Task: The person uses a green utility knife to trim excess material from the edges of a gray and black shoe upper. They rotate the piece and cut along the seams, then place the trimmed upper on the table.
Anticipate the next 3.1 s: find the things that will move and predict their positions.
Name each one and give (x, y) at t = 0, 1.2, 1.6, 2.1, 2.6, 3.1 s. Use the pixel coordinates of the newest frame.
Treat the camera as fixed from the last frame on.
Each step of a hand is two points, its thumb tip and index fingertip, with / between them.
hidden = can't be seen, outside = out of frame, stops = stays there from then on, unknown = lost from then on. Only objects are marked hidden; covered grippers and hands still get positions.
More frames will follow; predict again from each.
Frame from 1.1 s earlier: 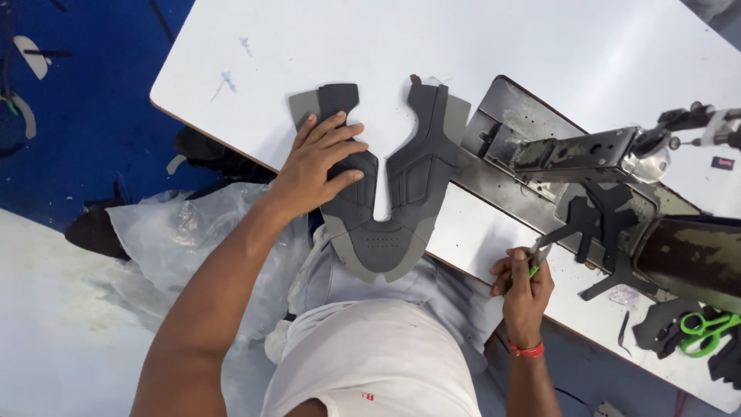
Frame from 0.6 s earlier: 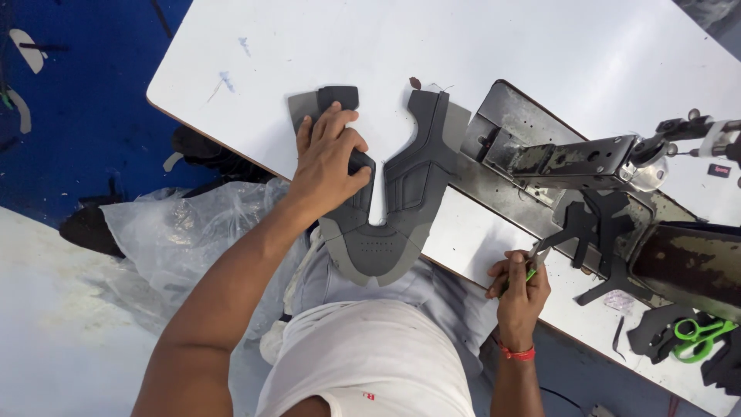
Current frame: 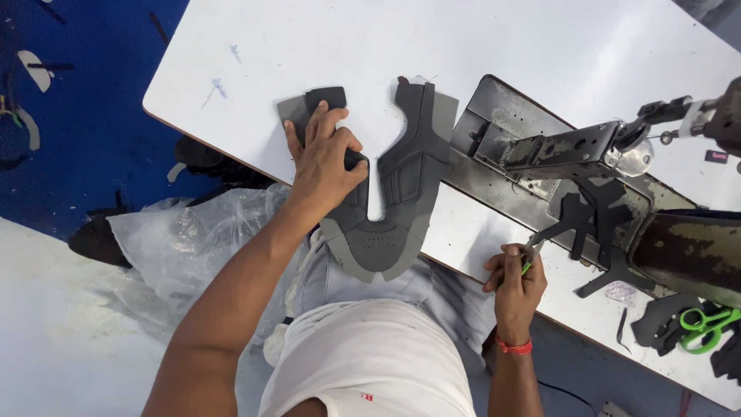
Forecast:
left hand: (364, 165)/(355, 154) (366, 179)/(366, 158) (367, 179)/(366, 157) (370, 181)/(366, 157) (365, 175)/(354, 150) (321, 219)/(312, 226)

